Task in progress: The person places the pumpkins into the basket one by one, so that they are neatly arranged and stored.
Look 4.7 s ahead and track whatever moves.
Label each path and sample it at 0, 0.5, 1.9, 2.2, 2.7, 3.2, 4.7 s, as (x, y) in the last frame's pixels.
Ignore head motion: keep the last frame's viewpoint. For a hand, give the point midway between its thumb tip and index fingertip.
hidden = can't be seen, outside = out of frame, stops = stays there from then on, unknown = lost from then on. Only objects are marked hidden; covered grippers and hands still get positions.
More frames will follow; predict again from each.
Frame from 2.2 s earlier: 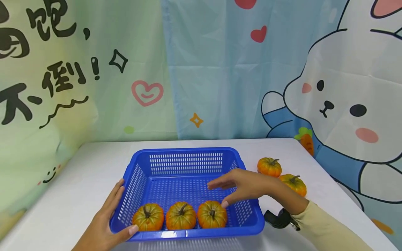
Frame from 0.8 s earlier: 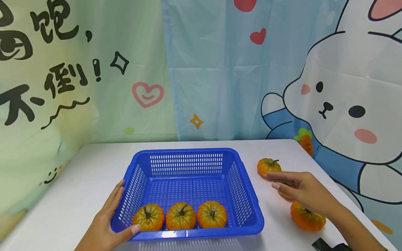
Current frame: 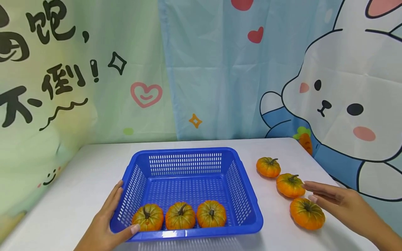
small orange pumpkin: (307, 213) (307, 213) (306, 216) (305, 217) (302, 215) (293, 209) (248, 180)
right hand: (307, 190) (315, 197) (307, 203) (305, 204) (304, 203) (297, 197) (254, 166)

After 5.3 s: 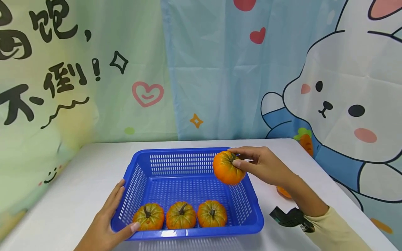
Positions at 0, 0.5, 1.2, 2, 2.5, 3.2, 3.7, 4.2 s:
small orange pumpkin: (229, 168) (216, 163) (193, 159) (169, 170) (164, 178) (158, 192) (155, 192) (153, 191)
right hand: (236, 156) (222, 153) (199, 149) (173, 160) (168, 169) (163, 183) (163, 182) (166, 172)

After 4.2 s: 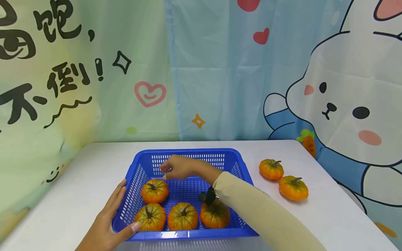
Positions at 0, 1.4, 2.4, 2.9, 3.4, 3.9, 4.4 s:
right hand: (168, 173) (215, 156) (262, 162) (284, 173) (301, 168) (302, 172) (297, 179)

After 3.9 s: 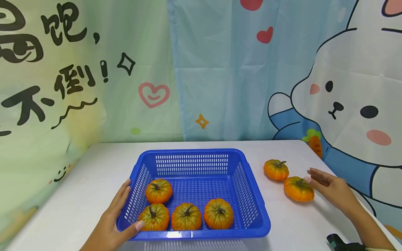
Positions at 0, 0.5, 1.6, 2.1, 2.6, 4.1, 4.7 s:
small orange pumpkin: (299, 190) (299, 189) (295, 191) (288, 184) (280, 176) (234, 152) (219, 149)
right hand: (308, 173) (303, 180) (298, 180) (292, 175) (286, 167) (241, 143) (225, 141)

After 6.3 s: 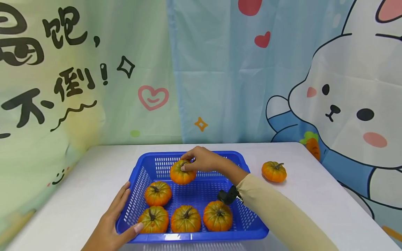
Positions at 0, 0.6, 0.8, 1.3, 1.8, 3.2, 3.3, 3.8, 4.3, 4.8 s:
small orange pumpkin: (183, 172) (187, 185) (184, 191) stops
right hand: (186, 164) (189, 176) (188, 180) (192, 174) (208, 156) (271, 149) (275, 149) (286, 155) (283, 159) (280, 164)

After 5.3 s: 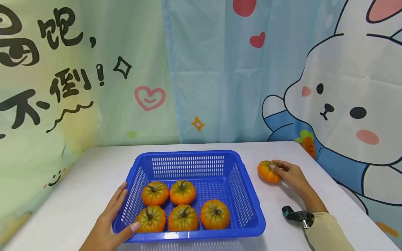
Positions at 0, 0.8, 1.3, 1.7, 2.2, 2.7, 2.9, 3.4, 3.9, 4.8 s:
small orange pumpkin: (269, 172) (261, 164) (254, 160) (252, 156) (239, 159) (229, 164) (226, 165) (219, 172) (215, 176) (212, 187)
right hand: (274, 162) (266, 155) (261, 151) (258, 148) (245, 151) (233, 154) (229, 156) (223, 163) (216, 168) (214, 177)

